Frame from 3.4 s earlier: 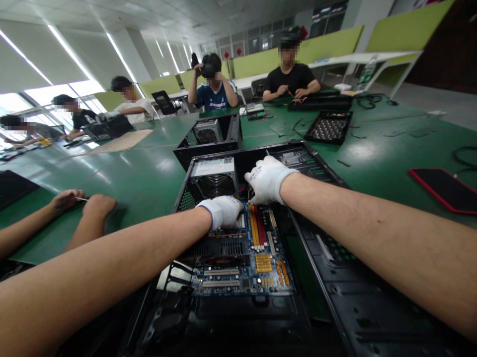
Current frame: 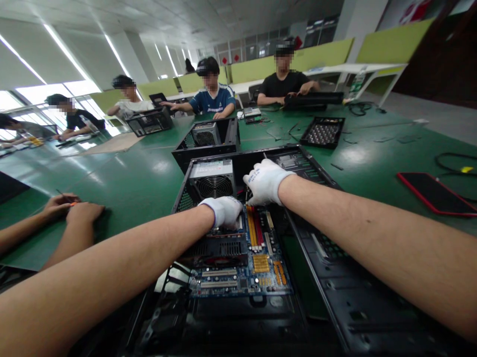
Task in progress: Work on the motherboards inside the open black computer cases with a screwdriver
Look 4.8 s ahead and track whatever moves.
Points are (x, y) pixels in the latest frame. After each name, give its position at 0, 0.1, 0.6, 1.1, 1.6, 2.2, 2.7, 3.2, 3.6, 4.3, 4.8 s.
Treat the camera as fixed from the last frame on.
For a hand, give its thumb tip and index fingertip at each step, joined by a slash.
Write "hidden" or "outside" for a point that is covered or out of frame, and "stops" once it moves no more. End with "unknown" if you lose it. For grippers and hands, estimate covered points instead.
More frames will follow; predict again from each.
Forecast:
black computer case with blue motherboard: (248, 259) (248, 259) (248, 259) (248, 259) (248, 259) (219, 248) (176, 239) (140, 238) (77, 200) stops
black computer case with dark motherboard: (208, 142) (208, 142) (208, 142) (208, 142) (208, 142) (208, 142) (208, 142) (208, 142) (208, 142) (206, 151) (210, 169)
left hand: (237, 229)/(239, 217) (237, 229)/(240, 217) (236, 232)/(240, 219) (240, 229)/(242, 209) (236, 212)/(231, 216) (162, 341)/(165, 323) (64, 312)/(82, 292) (130, 301)/(125, 276) (128, 280)/(126, 263) (181, 251)/(184, 250) (182, 252)/(183, 249)
right hand: (246, 204)/(249, 186) (246, 204)/(249, 186) (247, 204)/(249, 186) (244, 200)/(247, 181) (321, 201)/(318, 182) (301, 203)/(301, 200) (214, 200)/(223, 205) (157, 203)/(170, 203) (166, 193)/(184, 177) (207, 157)/(210, 149) (207, 172)/(221, 166)

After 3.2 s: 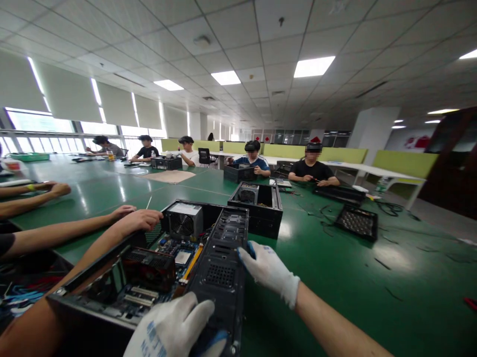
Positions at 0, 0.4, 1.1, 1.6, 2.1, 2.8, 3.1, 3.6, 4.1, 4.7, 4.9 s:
black computer case with blue motherboard: (179, 273) (145, 216) stops
black computer case with dark motherboard: (256, 206) (256, 206) (253, 208) (260, 226) (287, 274) (317, 322) (319, 334) (325, 339) stops
CPU fan with yellow logo: hidden hidden hidden (285, 287) (285, 287) (285, 287) (285, 287) (285, 287) (283, 288) (309, 266) (309, 266)
left hand: (220, 336)/(215, 308) (206, 314)/(202, 294) (225, 306)/(225, 306) (225, 307)/(224, 304) (237, 298)/(236, 287) outside outside outside outside stops
right hand: (238, 245)/(236, 248) (233, 238)/(241, 227) (256, 214)/(258, 207) (262, 229)/(271, 227) (308, 315)/(323, 317) outside outside (300, 328)/(300, 306) (292, 317)/(287, 310) (317, 282)/(318, 281) (311, 272)/(313, 271)

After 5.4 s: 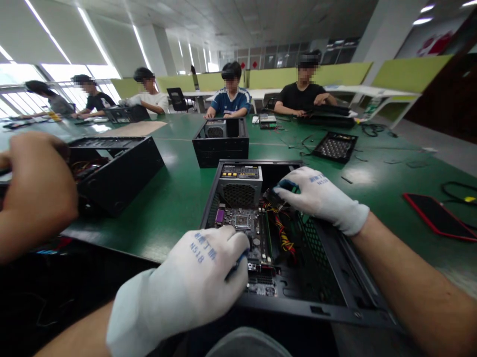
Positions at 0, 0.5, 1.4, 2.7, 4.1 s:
CPU fan with yellow logo: (276, 195) (287, 195) (292, 194) stops
left hand: (242, 258)/(242, 261) (242, 231)/(251, 220) (242, 225)/(246, 217) (241, 225)/(245, 215) (244, 229)/(246, 219)

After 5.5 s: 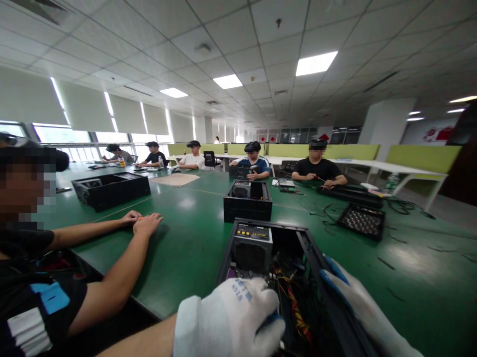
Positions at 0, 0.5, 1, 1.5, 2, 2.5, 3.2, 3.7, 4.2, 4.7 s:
black computer case with dark motherboard: (272, 288) (186, 243) (146, 223) stops
black computer case with red graphics card: (248, 201) (248, 201) (247, 202) (248, 203) (253, 217) (277, 272) (300, 322) (304, 329) stops
CPU fan with blue label: hidden hidden hidden hidden hidden (272, 284) (272, 284) (272, 284) (275, 282) (302, 274)
left hand: (280, 327)/(271, 323) (209, 266)/(213, 269) (218, 306)/(221, 310) (219, 306)/(220, 311) (218, 305)/(219, 311) (215, 301)/(212, 315) outside outside outside outside

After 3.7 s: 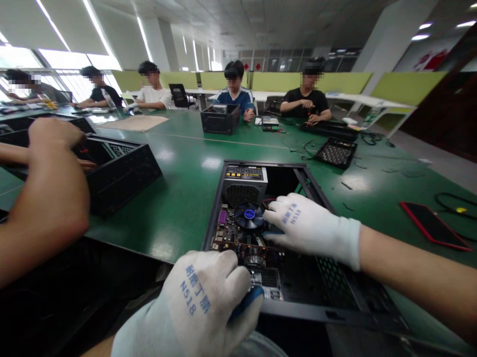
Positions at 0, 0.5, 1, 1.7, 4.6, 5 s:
black computer case with red graphics card: (277, 246) (277, 246) (276, 245) (277, 246) (267, 254) (267, 254)
CPU fan with blue label: (250, 215) (253, 213) (280, 203) (280, 193) (295, 198) (294, 197)
left hand: (253, 288)/(240, 296) (253, 289)/(240, 297) (254, 289)/(240, 297) (251, 292)/(240, 299) (252, 230)/(256, 220) (244, 229)/(252, 216)
right hand: (267, 237)/(270, 223) (264, 229)/(262, 227) (283, 213)/(284, 211) (274, 201)/(282, 193) (280, 200)/(282, 197) (280, 201)/(281, 196)

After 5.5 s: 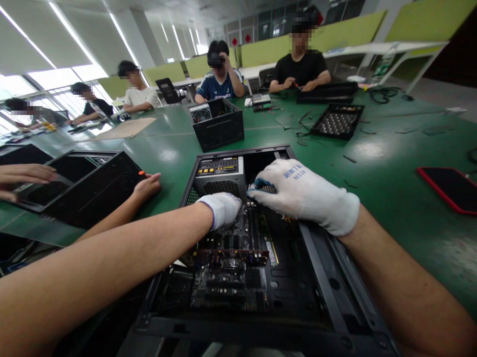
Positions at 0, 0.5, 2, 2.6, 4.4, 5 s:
black computer case with red graphics card: (253, 251) (253, 251) (253, 251) (253, 251) (133, 204) (59, 194)
left hand: (234, 220)/(238, 212) (233, 219)/(238, 212) (232, 222)/(237, 213) (229, 233)/(239, 213) (82, 181)/(94, 176) (7, 157)/(25, 164)
right hand: (251, 194)/(262, 190) (250, 193)/(262, 192) (249, 193)/(260, 191) (250, 194)/(261, 191) (158, 177)/(160, 169) (203, 133)/(205, 125)

